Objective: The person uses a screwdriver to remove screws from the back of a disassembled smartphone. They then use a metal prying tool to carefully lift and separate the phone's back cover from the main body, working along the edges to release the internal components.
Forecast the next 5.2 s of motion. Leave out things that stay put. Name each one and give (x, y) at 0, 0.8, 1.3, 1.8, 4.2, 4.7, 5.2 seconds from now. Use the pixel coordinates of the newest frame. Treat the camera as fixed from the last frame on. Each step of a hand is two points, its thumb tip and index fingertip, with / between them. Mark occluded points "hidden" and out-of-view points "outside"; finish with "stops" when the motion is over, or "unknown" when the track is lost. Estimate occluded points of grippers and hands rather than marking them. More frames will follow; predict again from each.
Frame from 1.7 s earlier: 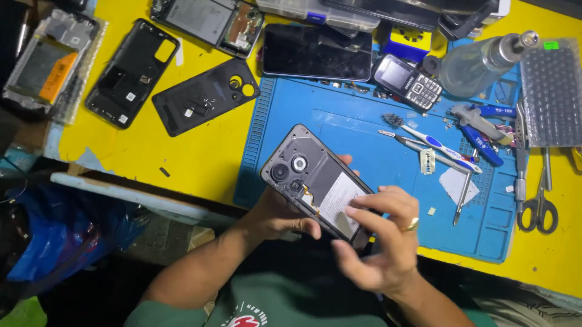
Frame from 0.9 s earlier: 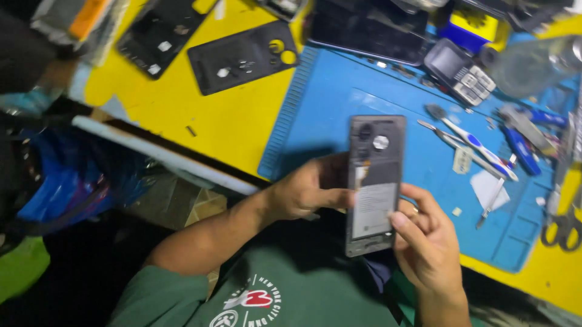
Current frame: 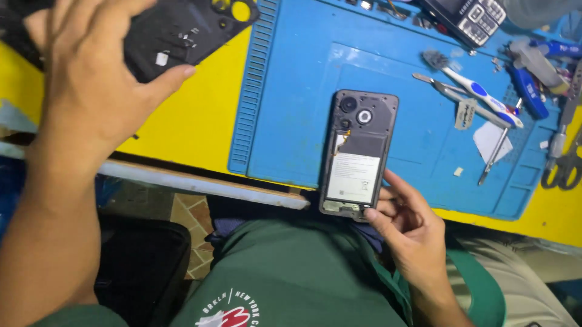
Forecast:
dark phone back cover with round camera holes: (186, 35) (189, 92) (186, 101) (174, 119) (296, 100) stops
left hand: (189, 70)/(149, 2) (221, 143)/(144, 78) (210, 177)/(141, 127) (205, 192)/(129, 133) unknown
right hand: (369, 215)/(386, 170) (386, 213)/(391, 198) (419, 186)/(422, 178) (438, 180)/(439, 172) outside outside outside

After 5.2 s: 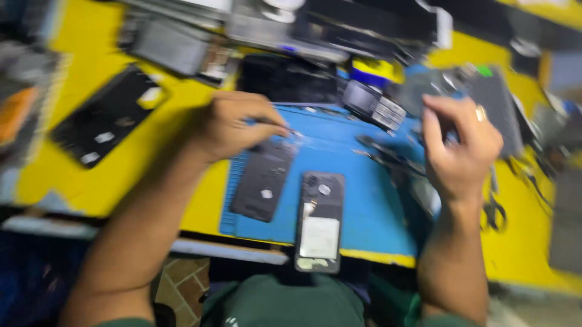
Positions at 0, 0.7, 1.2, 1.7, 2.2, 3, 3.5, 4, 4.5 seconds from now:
bubble-wrapped part with green sticker: (491, 107) (491, 107) (491, 107) (493, 100) (497, 94) hidden hidden hidden hidden
metal precision screwdriver: (473, 185) (473, 185) (473, 185) (473, 185) (473, 185) (488, 182) (421, 173) (403, 169) (398, 173)
left hand: (289, 134)/(282, 128) (285, 125)/(292, 131) (265, 110)/(259, 126) (233, 100)/(227, 116) (213, 102)/(212, 116) (277, 169)/(273, 167) (279, 161)/(282, 172) (297, 142)/(287, 140) (269, 153)/(282, 159)
right hand: (429, 109)/(422, 106) (425, 133)/(421, 125) (475, 115)/(482, 105) (480, 137)/(505, 109) (508, 134)/(520, 95) (482, 184)/(487, 187) (428, 171)/(420, 169) (400, 168)/(400, 166) (396, 174)/(398, 167)

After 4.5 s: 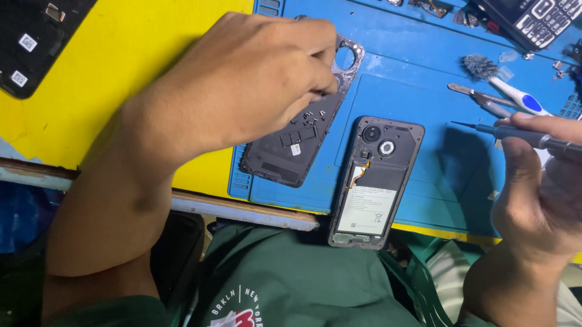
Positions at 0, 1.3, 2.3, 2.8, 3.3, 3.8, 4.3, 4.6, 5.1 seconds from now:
metal precision screwdriver: (527, 138) (467, 210) (404, 199) (401, 188) (403, 187) (402, 190) stops
left hand: (303, 83)/(323, 94) (359, 159)/(344, 140) (346, 154)/(359, 156) (292, 100)/(292, 118) (301, 134)/(308, 130) (314, 105)/(315, 126) (325, 111)/(315, 83) (328, 94)/(323, 80) (301, 101)/(300, 120)
right hand: (517, 135)/(523, 124) (436, 200)/(442, 182) (428, 224)/(395, 176) (400, 194)/(439, 203) (403, 193)/(441, 197) (382, 188)/(426, 203) (420, 218)/(402, 175) (410, 195)/(436, 204) (404, 198)/(419, 203)

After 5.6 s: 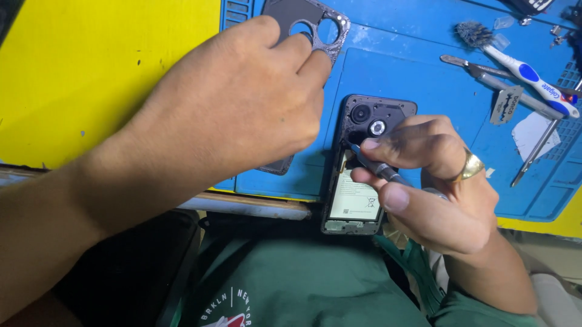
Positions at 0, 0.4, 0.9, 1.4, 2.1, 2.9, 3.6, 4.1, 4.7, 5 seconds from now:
metal precision screwdriver: (384, 171) (380, 165) (466, 183) (465, 180) (457, 199) (439, 188) (434, 179) (431, 177) (414, 175) (439, 177)
left hand: (289, 87)/(282, 101) (323, 80)/(305, 68) (364, 138)/(357, 130) (370, 130)/(365, 131) (372, 130)/(369, 135) (349, 142)/(348, 138) (290, 61)/(281, 83) (274, 74)/(271, 108) (272, 80)/(274, 110) (285, 83)/(284, 115)
right hand: (386, 196)/(378, 158) (369, 165)/(385, 174) (442, 196)/(569, 217) (439, 193)/(559, 199) (460, 184)/(429, 172) (468, 202)/(418, 161) (423, 177)/(457, 187) (436, 184)/(457, 178) (416, 173)/(426, 182) (425, 181)/(479, 183)

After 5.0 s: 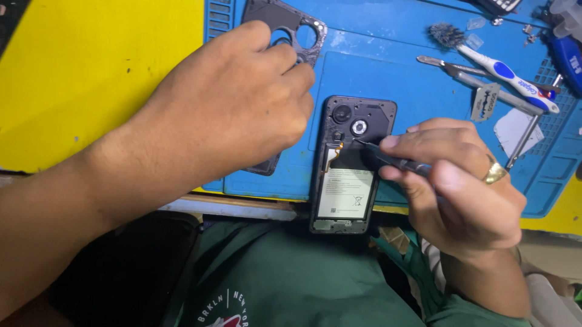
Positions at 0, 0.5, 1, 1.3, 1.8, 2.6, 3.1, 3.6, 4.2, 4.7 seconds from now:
metal precision screwdriver: (411, 165) (487, 150) (486, 171) (472, 169) (443, 165) (435, 160) (426, 159) (430, 154) (507, 112) (465, 120)
left hand: (268, 83)/(269, 113) (342, 91)/(320, 81) (381, 133)/(375, 133) (379, 138)/(374, 137) (378, 117)/(375, 109) (283, 63)/(270, 103) (312, 68)/(305, 62) (375, 121)/(372, 116) (396, 102)/(387, 99) (379, 110)/(390, 110)
right hand: (402, 171)/(443, 167) (480, 148)/(565, 147) (456, 183)/outside (459, 172)/(548, 177) (420, 175)/(463, 177) (432, 161)/(461, 165) (401, 161)/(437, 162) (407, 150)/(444, 153) (481, 121)/outside (473, 136)/(502, 114)

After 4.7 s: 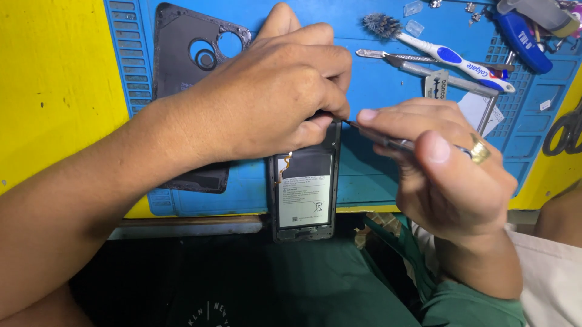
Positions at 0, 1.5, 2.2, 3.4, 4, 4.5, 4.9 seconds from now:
metal precision screwdriver: (396, 143) (386, 145) (408, 132) (410, 133) (379, 136) (387, 126) (406, 149)
left hand: (330, 121)/(341, 120) (178, 102)/(180, 143) (189, 105)/(187, 144) (337, 117)/(328, 114) (319, 117)/(332, 119) (211, 116)/(203, 136) (206, 134)/(203, 148)
right hand: (410, 155)/(425, 140) (392, 147)/(410, 131) (390, 127)/(457, 103) (401, 133)/(508, 120) (394, 137)/(413, 123) (416, 125)/(421, 89) (381, 126)/(369, 97)

